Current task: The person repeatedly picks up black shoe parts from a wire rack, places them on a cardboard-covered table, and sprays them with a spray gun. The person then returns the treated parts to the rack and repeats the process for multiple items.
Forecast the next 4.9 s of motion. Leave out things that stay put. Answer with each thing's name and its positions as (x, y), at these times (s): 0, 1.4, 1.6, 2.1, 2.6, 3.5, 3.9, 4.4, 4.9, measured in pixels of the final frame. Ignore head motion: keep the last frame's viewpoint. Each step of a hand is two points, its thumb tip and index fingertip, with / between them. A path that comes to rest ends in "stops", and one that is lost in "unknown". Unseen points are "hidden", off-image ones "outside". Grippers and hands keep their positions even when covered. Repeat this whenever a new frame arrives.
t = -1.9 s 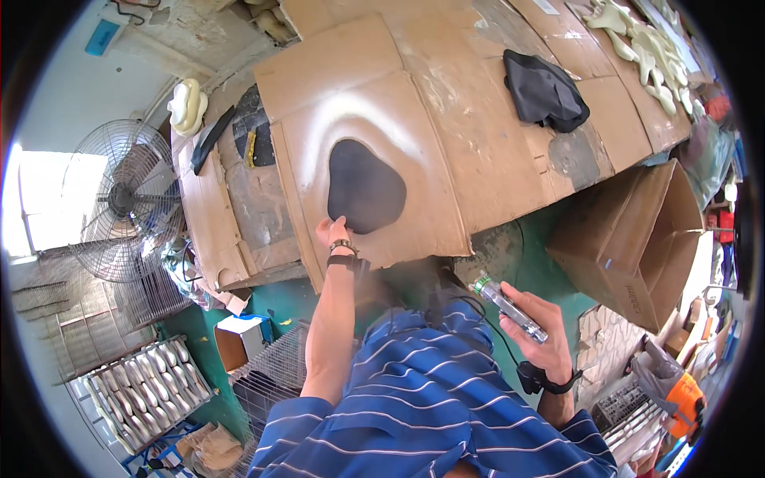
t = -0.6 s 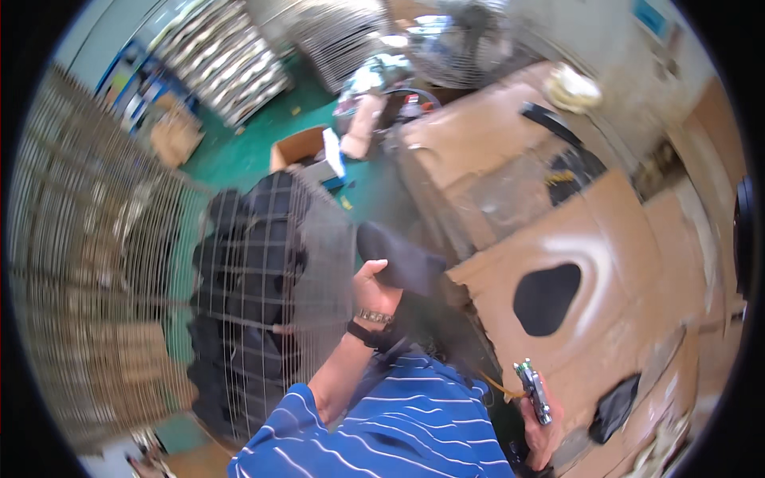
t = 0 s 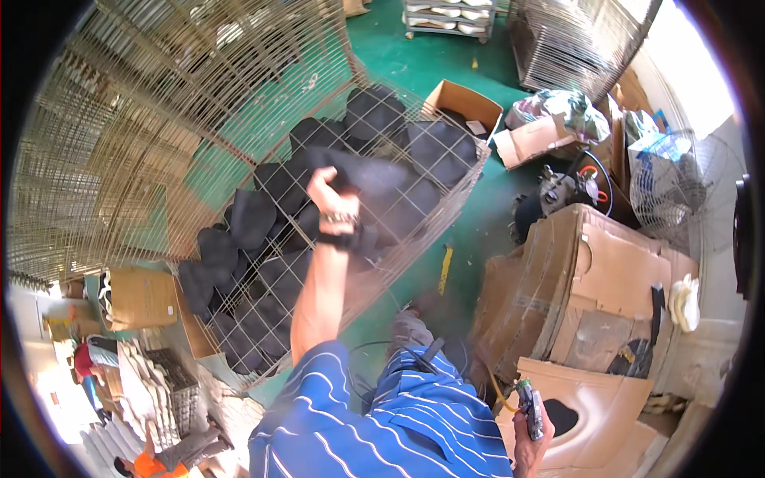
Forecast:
metal spray gun: (530, 407) outside outside outside outside outside outside outside outside
left hand: (329, 168)/(329, 159) (446, 307)/(445, 303) (418, 292)/(412, 298) (483, 320)/(485, 315) (438, 302)/(436, 302) (527, 376)/(530, 372) (536, 389)/(546, 385) (537, 383)/(544, 369) (544, 390)/(546, 386)
right hand: (518, 414)/(528, 398) outside outside outside outside outside outside outside outside

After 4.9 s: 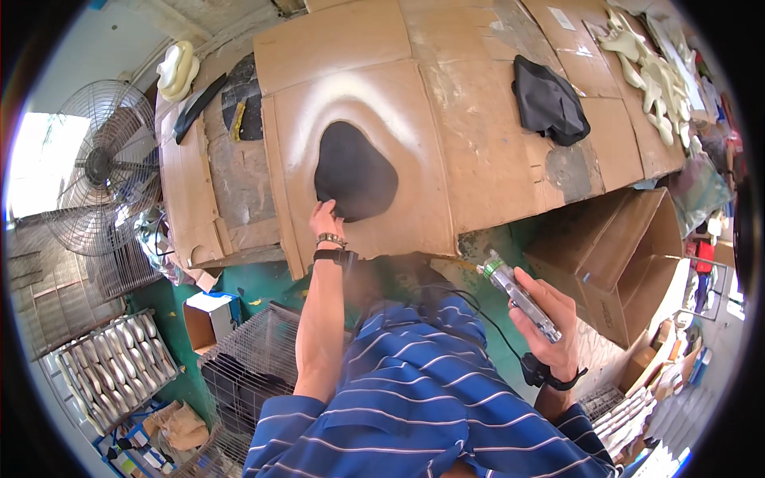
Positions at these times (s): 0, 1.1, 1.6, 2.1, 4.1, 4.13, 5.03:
metal spray gun: (518, 296) (463, 322) (439, 296) (336, 304) (449, 332) (453, 325) (484, 330)
black saddle-shaped fabric piece: (354, 173) (265, 247) (242, 288) (229, 423) hidden hidden hidden
left hand: (328, 201)/(326, 196) (266, 270)/(265, 268) (250, 300)/(242, 296) (238, 424)/(230, 431) (317, 322)/(318, 317) (316, 324)/(319, 319) (313, 308)/(313, 303)
right hand: (515, 314)/(520, 272) (464, 337)/(463, 296) (437, 310)/(432, 280) (343, 316)/(327, 297) (448, 343)/(447, 308) (452, 336)/(452, 301) (477, 343)/(483, 311)

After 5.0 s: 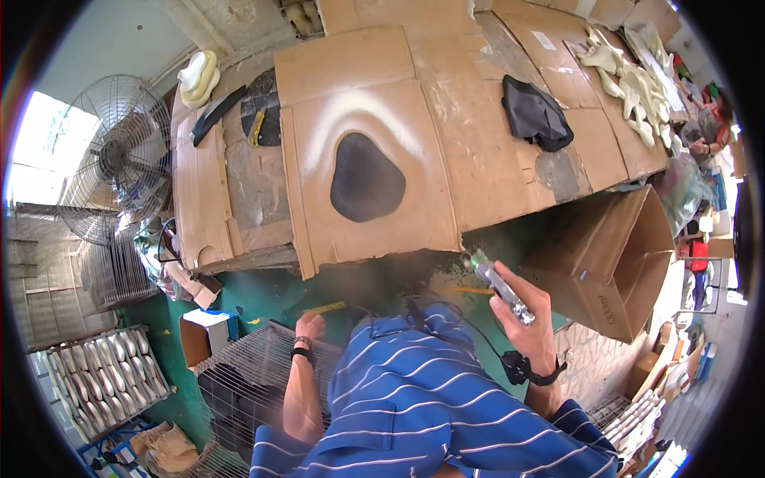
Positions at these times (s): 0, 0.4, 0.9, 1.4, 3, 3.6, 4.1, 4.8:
metal spray gun: (498, 287) (497, 302) (536, 290) (525, 261) (296, 337) (272, 350) (291, 352) (471, 213)
black saddle-shaped fabric piece: (366, 180) (366, 180) (366, 180) (367, 179) (170, 437) (212, 436) (208, 437) hidden
left hand: (318, 316)/(318, 312) (327, 282)/(327, 276) (341, 211)/(330, 207) (341, 210)/(330, 205) (182, 446)/(178, 442) (237, 439)/(234, 445) (228, 440)/(230, 448) (263, 337)/(259, 331)
right hand: (493, 302)/(496, 267) (497, 313)/(499, 278) (527, 314)/(532, 280) (518, 293)/(520, 251) (313, 340)/(300, 319) (286, 356)/(285, 344) (308, 356)/(298, 335) (470, 221)/(469, 192)

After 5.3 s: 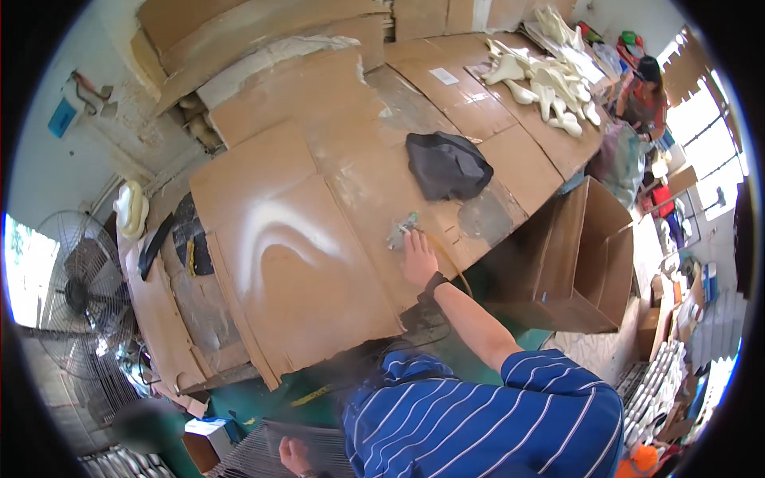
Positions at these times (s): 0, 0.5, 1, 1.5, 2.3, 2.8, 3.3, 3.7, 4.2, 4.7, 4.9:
stack of black fabric pieces: hidden hidden hidden hidden (442, 161) (443, 146) (398, 228) (395, 242) (397, 245) (396, 253) (399, 252)
left hand: (292, 440)/(285, 436) (289, 393)/(285, 386) (356, 431)/(353, 427) (319, 408)/(314, 405) (341, 417)/(340, 414) (302, 351)/(298, 349) (356, 244)/(377, 244) (373, 266)/(372, 270) (386, 274)/(378, 268) stops
right hand: (405, 262)/(409, 234) (436, 244)/(441, 236) (441, 173)/(453, 172) (469, 165)/(477, 163) (468, 172)/(474, 169) (451, 143)/(455, 141) (406, 265)/(403, 259) (410, 250)/(417, 240) (416, 217)/(420, 215) (392, 213)/(389, 205) (428, 222)/(433, 215)

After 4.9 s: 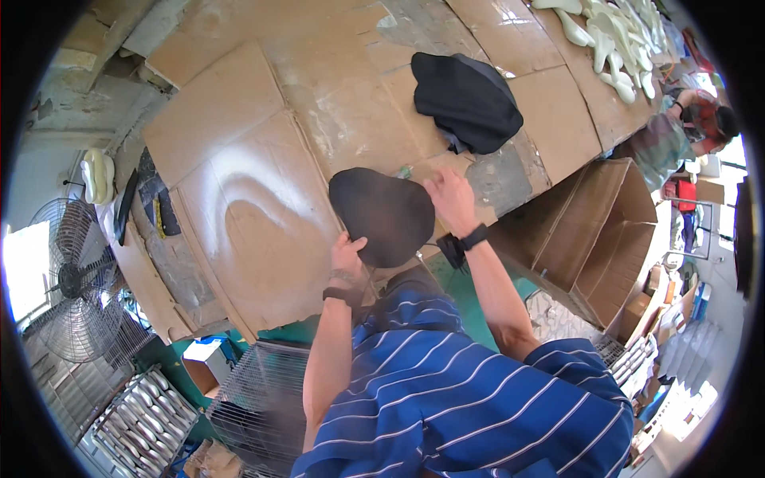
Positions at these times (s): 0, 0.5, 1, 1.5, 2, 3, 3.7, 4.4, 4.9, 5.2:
stack of black fabric pieces: (382, 215) (382, 216) (388, 214) (266, 236) (272, 249) (263, 250) stops
stack of black fabric pieces: hidden hidden hidden hidden hidden hidden (456, 100) (451, 101) (384, 141) (317, 266)
left hand: (364, 239)/(361, 226) (365, 236)/(363, 233) (369, 238)/(365, 233) (242, 258)/(239, 242) (251, 263)/(249, 259) (268, 279)/(262, 264) (262, 281)/(257, 268) (264, 280)/(259, 267) (261, 279)/(256, 270) (255, 270)/(287, 248)
right hand: (424, 183)/(433, 173) (417, 193)/(425, 189) (420, 196)/(427, 193) (312, 222)/(321, 218) (304, 248)/(311, 247) (482, 129)/(498, 123) (478, 118)/(492, 114) (470, 107)/(481, 101) (406, 155)/(406, 136) (327, 284)/(318, 257)

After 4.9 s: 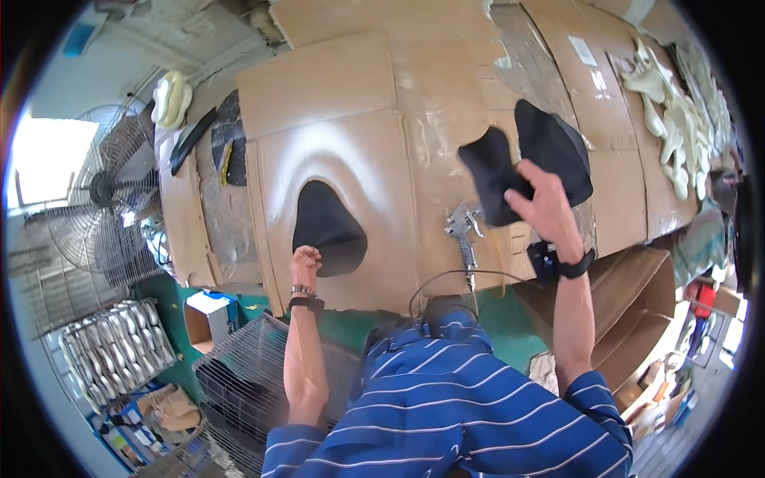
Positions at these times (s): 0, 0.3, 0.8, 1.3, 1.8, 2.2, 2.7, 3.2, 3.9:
stack of black fabric pieces: (496, 176) (397, 266) (367, 295) (385, 279) (415, 239) (419, 242) (424, 253) (342, 221) (324, 231)
left hand: (311, 259)/(309, 248) (324, 250)/(359, 239) (351, 308)/(362, 292) (360, 296)/(368, 276) (394, 250)/(391, 238) (393, 247)/(397, 239) (398, 239)/(409, 238) (319, 218)/(318, 201) (300, 244)/(301, 233)
right hand: (511, 195)/(515, 178) (417, 285)/(413, 259) (394, 309)/(387, 283) (421, 284)/(415, 238) (434, 275)/(427, 282) (426, 271)/(421, 259) (439, 273)/(437, 265) (374, 236)/(376, 218) (345, 234)/(348, 223)

